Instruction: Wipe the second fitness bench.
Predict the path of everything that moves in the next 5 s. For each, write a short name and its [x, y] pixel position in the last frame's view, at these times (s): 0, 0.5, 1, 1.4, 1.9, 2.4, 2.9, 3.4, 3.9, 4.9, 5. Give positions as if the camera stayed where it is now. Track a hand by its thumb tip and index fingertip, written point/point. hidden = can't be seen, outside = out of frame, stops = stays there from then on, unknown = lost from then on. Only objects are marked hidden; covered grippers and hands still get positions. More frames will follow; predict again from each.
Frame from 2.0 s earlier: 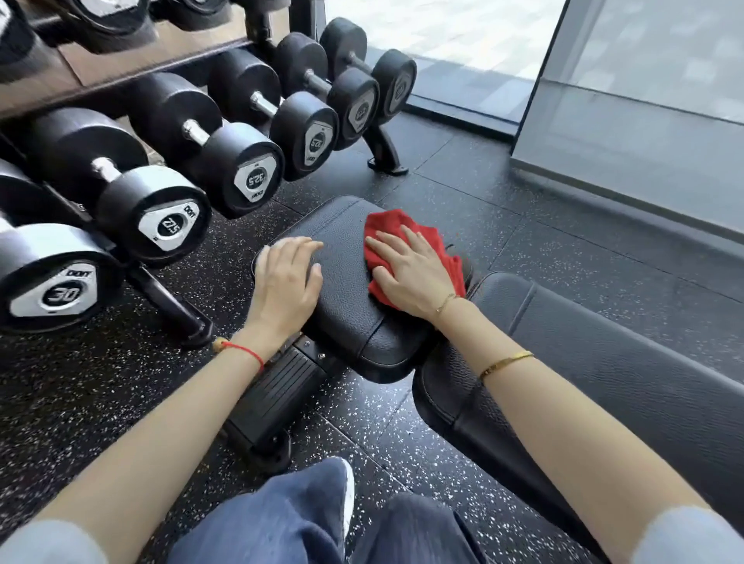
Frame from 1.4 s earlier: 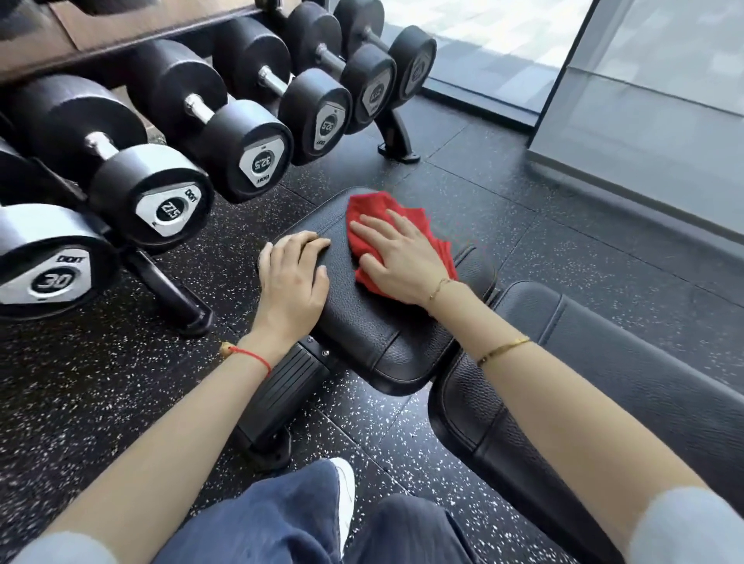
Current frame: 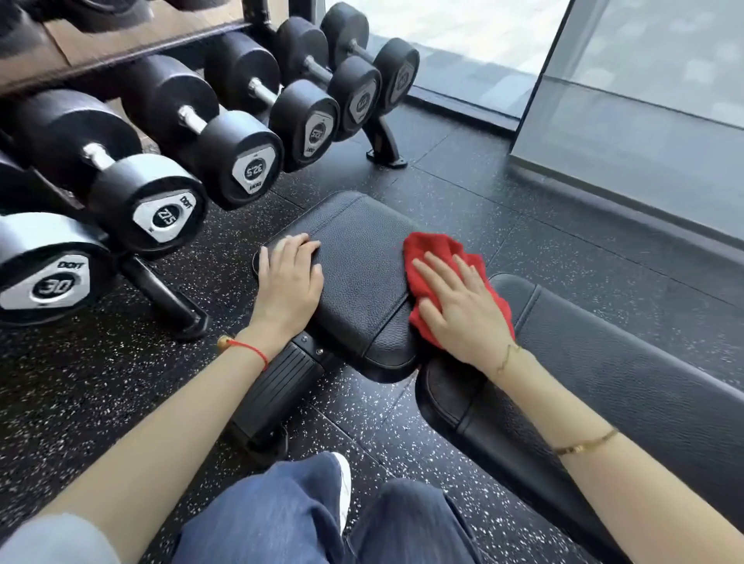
red towel: [453, 288] [418, 309] [394, 251] [383, 218] [383, 285] [398, 324] [437, 295] [431, 244] [405, 247] [389, 273] [401, 304]
left hand: [314, 264]/[313, 244] [330, 270]/[324, 250] [326, 272]/[324, 250] [311, 271]/[307, 246] [295, 270]/[295, 247] [325, 278]/[316, 259] [325, 279]/[316, 260] [327, 279]/[318, 259] [327, 279]/[318, 257] [318, 276]/[313, 257] [317, 277]/[312, 257]
right hand: [421, 301]/[418, 260] [397, 333]/[379, 292] [368, 267]/[353, 237] [357, 223]/[352, 199] [356, 305]/[343, 269] [368, 358]/[350, 311] [405, 310]/[395, 270] [400, 247]/[397, 220] [385, 256]/[370, 229] [355, 288]/[349, 253] [364, 321]/[360, 280]

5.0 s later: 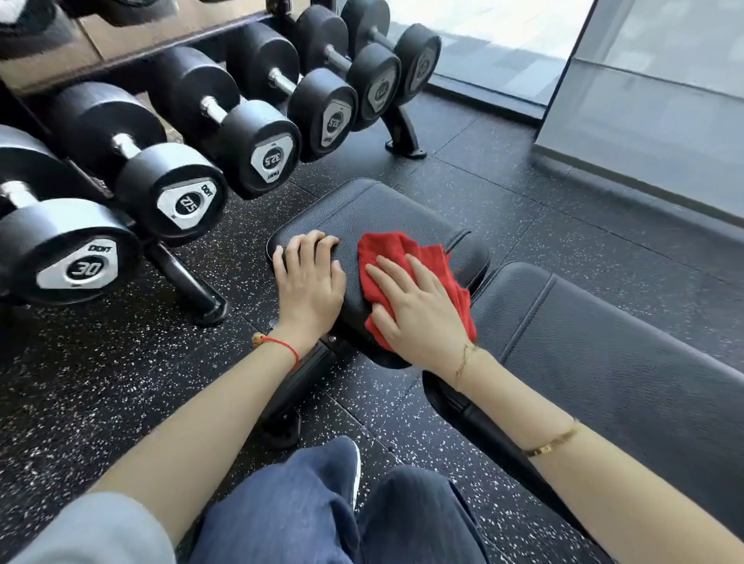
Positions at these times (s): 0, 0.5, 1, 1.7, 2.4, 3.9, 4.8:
red towel: [414, 291] [478, 270] [577, 316] [711, 416] outside outside outside
left hand: [332, 262]/[328, 244] [338, 266]/[333, 243] [456, 308]/[463, 283] [538, 380]/[548, 347] [539, 386]/[548, 352] [538, 388]/[544, 350] outside/[728, 478]
right hand: [376, 307]/[374, 266] [442, 280]/[445, 243] [534, 313]/[543, 278] [654, 392]/[673, 354] [710, 425]/[728, 385] outside outside

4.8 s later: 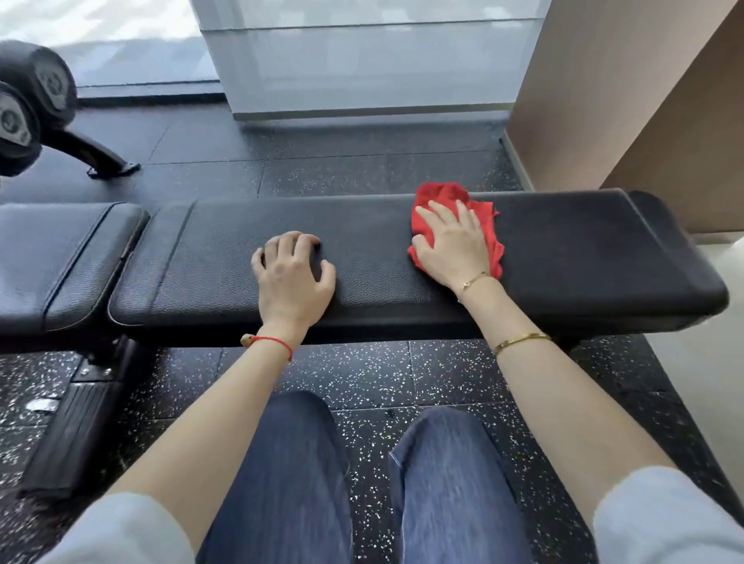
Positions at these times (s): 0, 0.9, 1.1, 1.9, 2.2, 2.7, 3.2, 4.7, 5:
red towel: [455, 233] [458, 231] [471, 254] [535, 266] [637, 254] [489, 244] [478, 251] [465, 254] [463, 211]
left hand: [324, 262]/[315, 246] [323, 264]/[319, 248] [323, 265]/[316, 247] [388, 256]/[390, 241] [386, 259]/[388, 242] [387, 256]/[390, 242] [388, 258]/[391, 243] [381, 257]/[388, 238] [359, 208]/[366, 191]
right hand: [417, 235]/[419, 208] [424, 241]/[421, 212] [442, 268]/[438, 237] [501, 275]/[496, 246] [599, 249]/[608, 227] [453, 259]/[448, 225] [481, 242]/[502, 229] [464, 244]/[475, 230] [461, 198]/[471, 192]

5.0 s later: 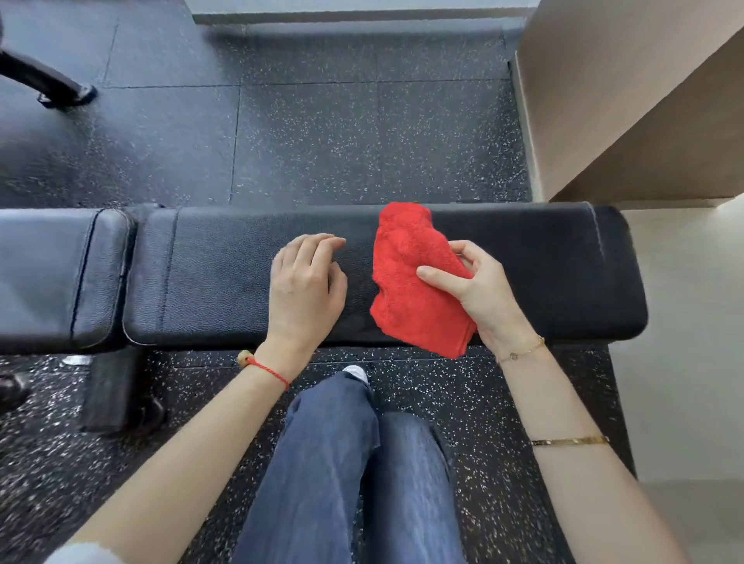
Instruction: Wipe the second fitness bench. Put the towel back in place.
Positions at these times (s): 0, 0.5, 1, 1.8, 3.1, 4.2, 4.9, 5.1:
red towel: [421, 281] outside hidden hidden hidden hidden hidden hidden
left hand: [328, 270]/[335, 247] [20, 76]/[73, 24] unknown

